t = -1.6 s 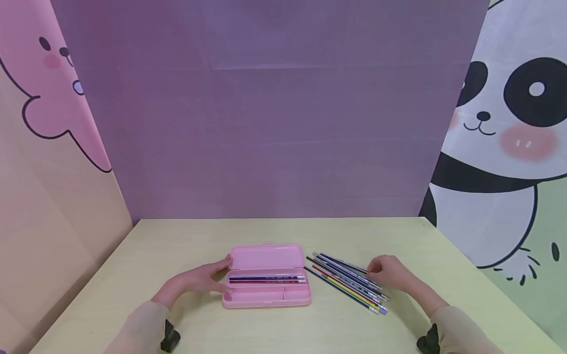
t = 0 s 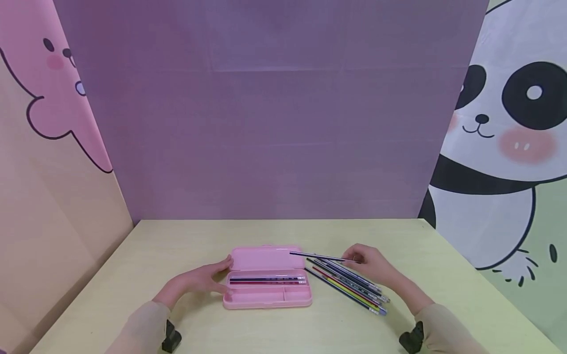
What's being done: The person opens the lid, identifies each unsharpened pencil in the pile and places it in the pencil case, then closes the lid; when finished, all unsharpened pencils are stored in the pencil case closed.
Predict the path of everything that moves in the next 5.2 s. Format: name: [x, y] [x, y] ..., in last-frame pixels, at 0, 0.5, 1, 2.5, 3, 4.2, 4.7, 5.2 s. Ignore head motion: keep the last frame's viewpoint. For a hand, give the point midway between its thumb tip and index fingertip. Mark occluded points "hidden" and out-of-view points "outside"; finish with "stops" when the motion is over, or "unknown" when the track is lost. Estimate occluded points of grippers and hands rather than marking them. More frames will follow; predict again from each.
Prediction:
dark blue striped pencil: [324, 258] [305, 260] [286, 260] [265, 276] stops
right hand: [351, 259] [334, 259] [315, 258] [293, 270] [296, 268] [319, 257] [338, 255] [348, 260]

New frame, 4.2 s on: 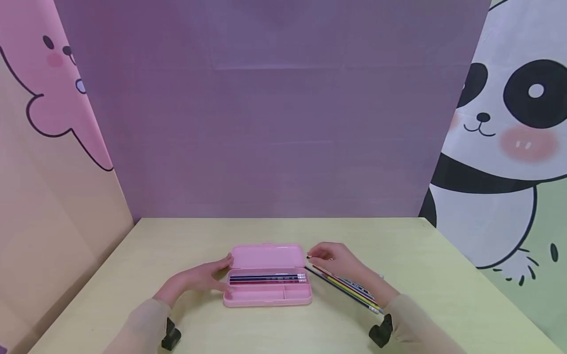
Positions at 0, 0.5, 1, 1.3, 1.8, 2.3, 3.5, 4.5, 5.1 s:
dark blue striped pencil: hidden hidden hidden hidden [348, 272] [348, 271] [344, 263] [328, 259] [309, 255]
right hand: [319, 255] [338, 254] [348, 259] [352, 266] [359, 274] [361, 276] [365, 270] [353, 261] [334, 257]

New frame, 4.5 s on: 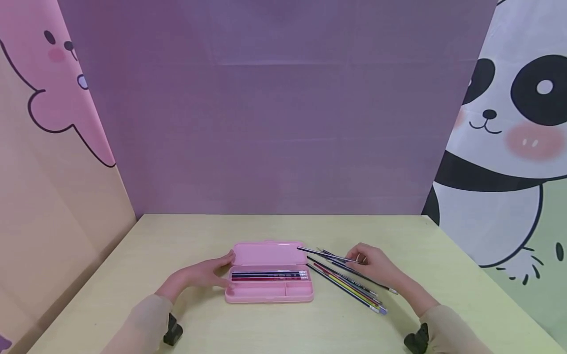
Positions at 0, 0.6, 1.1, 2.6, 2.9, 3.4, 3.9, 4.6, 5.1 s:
dark blue striped pencil: [330, 257] [312, 252] [296, 254] [268, 274] stops
right hand: [355, 259] [336, 255] [322, 254] [294, 267] [293, 271] [296, 275] [296, 274] [305, 262] [321, 256]

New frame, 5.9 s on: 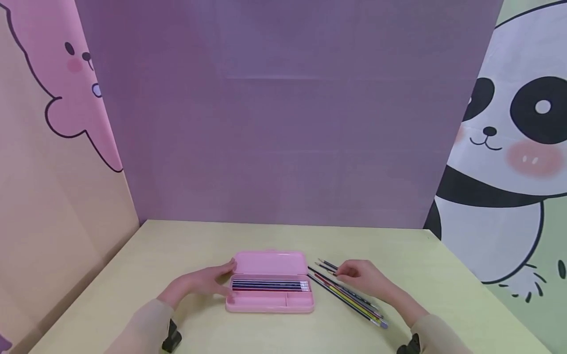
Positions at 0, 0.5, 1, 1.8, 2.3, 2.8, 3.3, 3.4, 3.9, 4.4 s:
dark blue striped pencil: hidden hidden [352, 286] [350, 285] [345, 277] [339, 270] [331, 266] [327, 266] [307, 268] [288, 267]
right hand: [345, 273] [353, 278] [356, 285] [363, 290] [365, 281] [363, 271] [354, 266] [350, 266] [331, 268] [314, 263]

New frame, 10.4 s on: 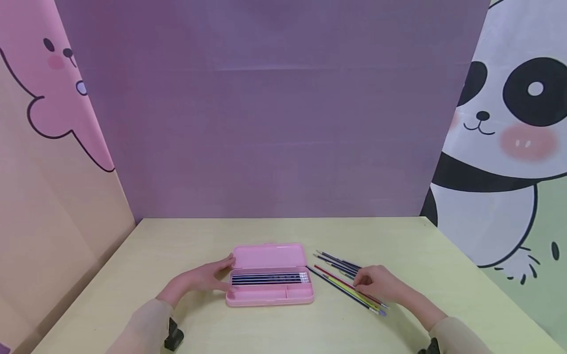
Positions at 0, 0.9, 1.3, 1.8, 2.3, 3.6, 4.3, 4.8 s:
red striped pencil: [347, 285] [348, 281] [346, 274] [341, 266] [332, 263] [287, 261] [270, 270] [268, 273]
right hand: [362, 285] [368, 286] [367, 278] [364, 269] [357, 266] [312, 260] [296, 265] [293, 268]

